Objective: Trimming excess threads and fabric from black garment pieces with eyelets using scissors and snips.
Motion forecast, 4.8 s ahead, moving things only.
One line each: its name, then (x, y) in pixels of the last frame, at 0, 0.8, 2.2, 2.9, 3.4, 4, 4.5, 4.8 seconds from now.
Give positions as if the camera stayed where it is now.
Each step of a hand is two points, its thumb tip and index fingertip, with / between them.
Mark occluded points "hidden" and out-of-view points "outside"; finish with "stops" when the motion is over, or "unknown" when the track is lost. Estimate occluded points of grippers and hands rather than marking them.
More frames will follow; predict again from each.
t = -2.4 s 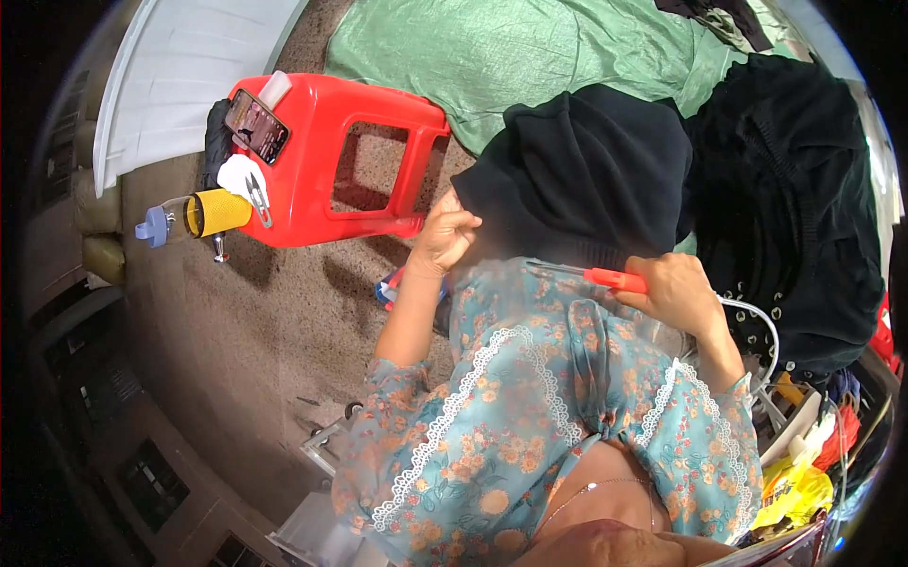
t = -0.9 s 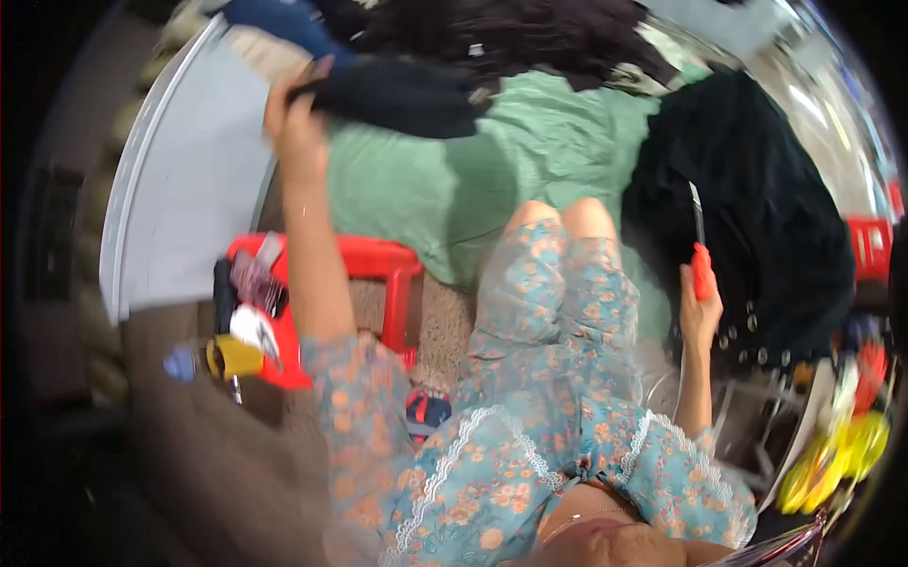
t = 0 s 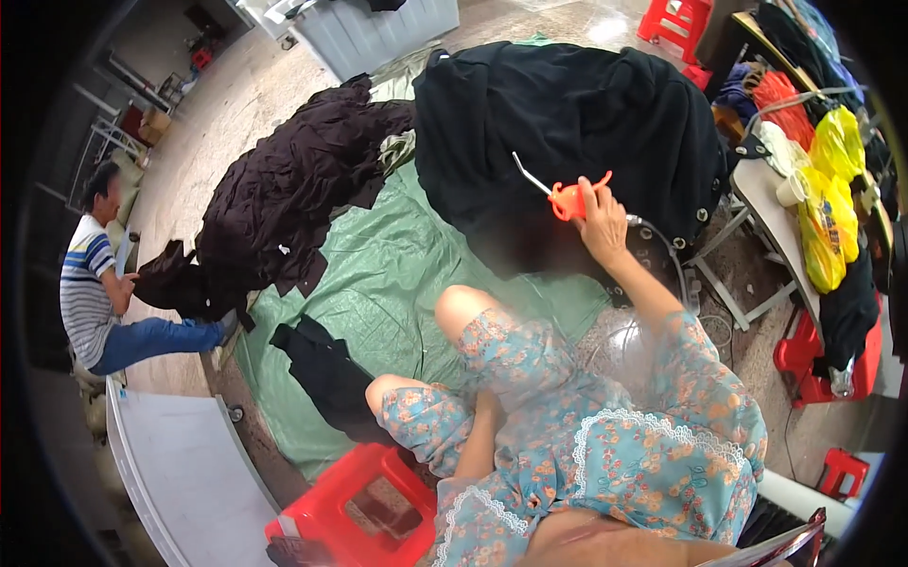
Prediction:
orange air blow gun with metal nozzle: (570, 200) (570, 148) outside (639, 276) (516, 377) (451, 408) (458, 414) (476, 422)
black knit garment with metal buttons: (567, 135) (567, 135) (353, 219) (521, 319) (534, 302) (507, 318) (502, 323) (502, 325)
left hand: (494, 392)/(495, 384) (495, 280)/(473, 253) (199, 380)/(189, 360) (434, 434)/(451, 428) (433, 393)/(437, 386) (407, 422)/(384, 411) (402, 428)/(401, 416) (398, 437)/(401, 425)
right hand: (575, 216)/(582, 178) (571, 170)/(578, 144) (466, 4)/outside (637, 303)/(643, 282) (522, 401)/(509, 364) (455, 420)/(466, 398) (463, 427)/(475, 403) (481, 433)/(495, 408)

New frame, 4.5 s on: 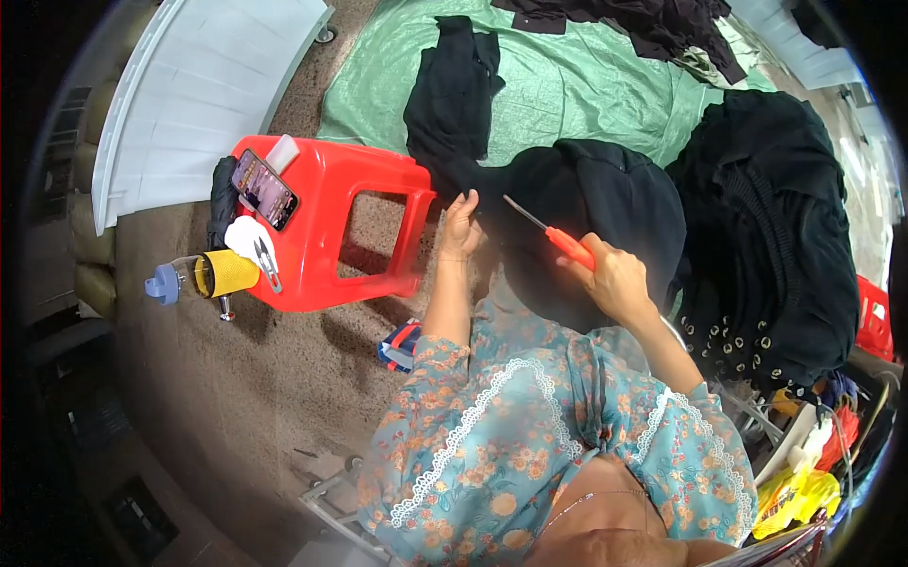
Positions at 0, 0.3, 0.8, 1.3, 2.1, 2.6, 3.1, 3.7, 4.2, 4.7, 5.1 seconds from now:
orange air blow gun with metal nozzle: (569, 247) (566, 268) (585, 280) (591, 298) (612, 337) (764, 303) (715, 295) (693, 319) (580, 298) (623, 297) (603, 313)
black knit garment with metal buttons: (589, 220) (588, 221) (592, 223) (590, 223) (596, 232) (596, 237) (612, 208) (593, 216) stops
left hand: (473, 190)/(484, 181) (459, 192)/(473, 187) (487, 215)/(504, 212) (485, 230)/(501, 226) (513, 260)/(521, 249) (481, 255)/(480, 225) (510, 162)/(511, 154) (464, 171)/(474, 169) (462, 197)/(475, 196) (533, 236)/(530, 240) (501, 223)/(511, 230)
right hand: (562, 261)/(587, 256) (561, 281)/(588, 278) (579, 294)/(607, 288) (587, 311)/(613, 303) (613, 350)/(637, 338) (750, 298)/(762, 280) (706, 291)/(710, 295) (677, 318)/(683, 314) (577, 315)/(595, 304) (610, 307)/(624, 302) (594, 330)/(611, 320)

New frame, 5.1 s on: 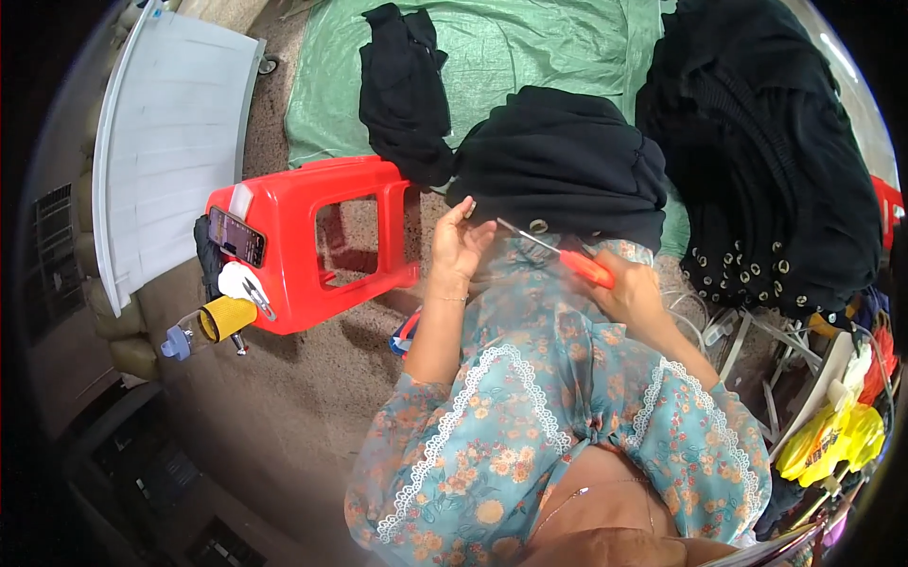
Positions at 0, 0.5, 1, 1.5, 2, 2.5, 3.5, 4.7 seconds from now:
orange air blow gun with metal nozzle: (583, 266) (636, 281) (651, 271) (629, 292) (622, 256) (613, 299) (640, 311) (714, 241)
black knit garment with metal buttons: (560, 164) (561, 161) (556, 160) (555, 156) (553, 160) (555, 167) (560, 157) (581, 180)
left hand: (461, 197)/(473, 201) (517, 195)/(528, 204) (577, 216)/(579, 220) (539, 193)/(546, 204) (507, 205)/(496, 188) (492, 190)/(510, 195) (512, 206)/(513, 196) (459, 158)/(470, 169)
right hand: (576, 286)/(595, 271) (623, 291)/(637, 278) (634, 280)/(650, 276) (621, 306)/(639, 298) (607, 264)/(624, 258) (605, 307)/(623, 295) (624, 320)/(641, 311) (699, 237)/(706, 222)

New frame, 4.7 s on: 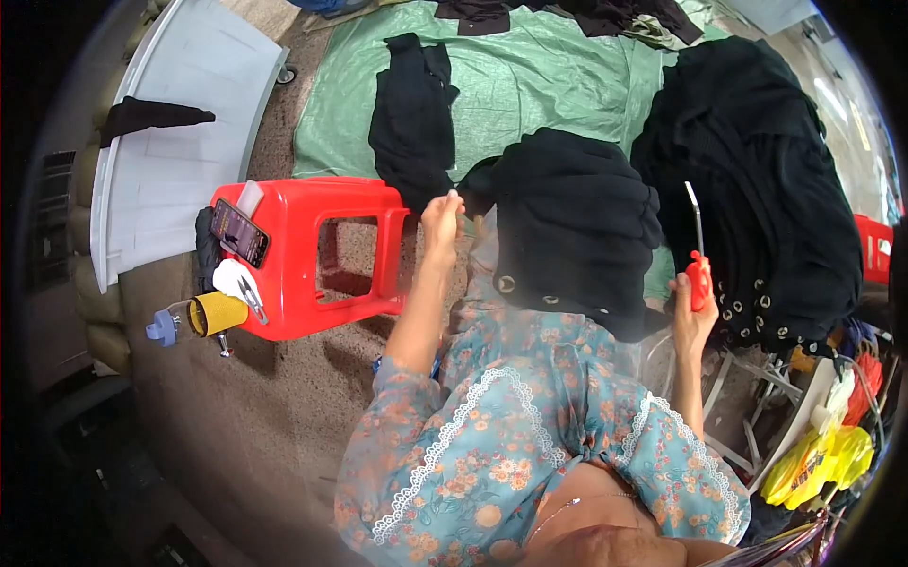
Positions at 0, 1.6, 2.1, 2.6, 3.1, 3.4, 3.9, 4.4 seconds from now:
orange air blow gun with metal nozzle: (698, 279) (756, 191) (784, 282) (772, 299) (651, 378) (657, 387) (573, 240) (544, 231)
black knit garment with metal buttons: (575, 227) (423, 114) stops
black knit garment with metal buttons: (752, 184) (752, 184) (752, 184) (715, 130) (578, 234) (600, 243) (573, 202) (565, 206)
left hand: (468, 192)/(476, 204) (477, 188)/(480, 185) (720, 149)/(728, 187) outside (484, 241)/(494, 233) (496, 181)/(508, 186) (462, 184)/(461, 152) (454, 203)/(448, 164)
right hand: (684, 276)/(690, 263) (761, 211)/(767, 192) (784, 301)/(801, 279) (760, 301)/(785, 280) (654, 394)/(637, 378) (656, 401)/(651, 382) (565, 257)/(581, 237) (542, 249)/(569, 241)

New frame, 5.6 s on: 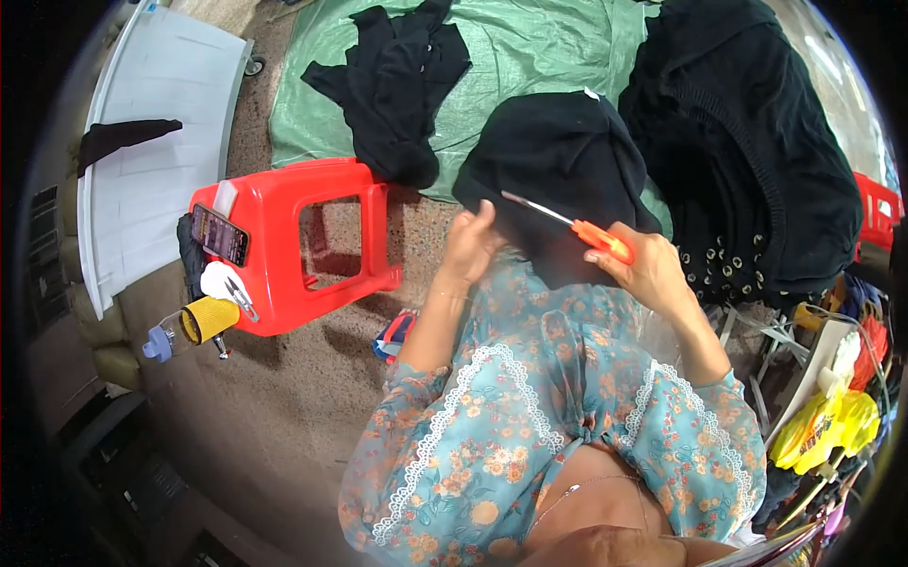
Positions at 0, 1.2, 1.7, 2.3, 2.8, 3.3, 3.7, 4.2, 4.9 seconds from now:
orange air blow gun with metal nozzle: (600, 241) (790, 239) (671, 220) (586, 228) (626, 219) (626, 247) (659, 272) (646, 261) (609, 285)
black knit garment with metal buttons: (556, 170) (391, 153) (538, 141) (529, 138) (531, 139) (542, 138) (539, 134) (548, 173) (544, 164)
left hand: (488, 201)/(508, 196) (73, 154)/(81, 142) (482, 165)/(474, 154) (466, 162)/(478, 158) (528, 170)/(539, 183) (523, 166)/(541, 181) (589, 194)/(588, 206) (443, 196)/(467, 190) (500, 204)/(511, 210)
right hand: (589, 256)/(611, 245) (768, 228)/(761, 215) (655, 223)/(665, 222) (576, 241)/(595, 230) (611, 228)/(622, 219) (616, 258)/(629, 250) (648, 278)/(658, 273) (627, 268)/(634, 257) (598, 295)/(613, 287)

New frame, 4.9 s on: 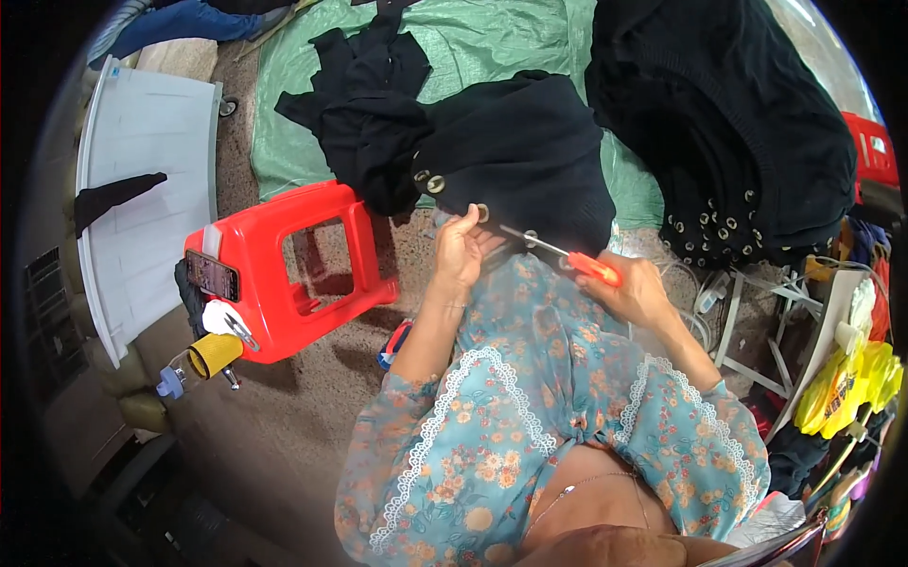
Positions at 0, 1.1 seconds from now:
orange air blow gun with metal nozzle: (593, 269) (632, 285)
left hand: (471, 204)/(483, 208) (558, 252)/(555, 245)
right hand: (581, 281)/(598, 270) (621, 295)/(634, 285)

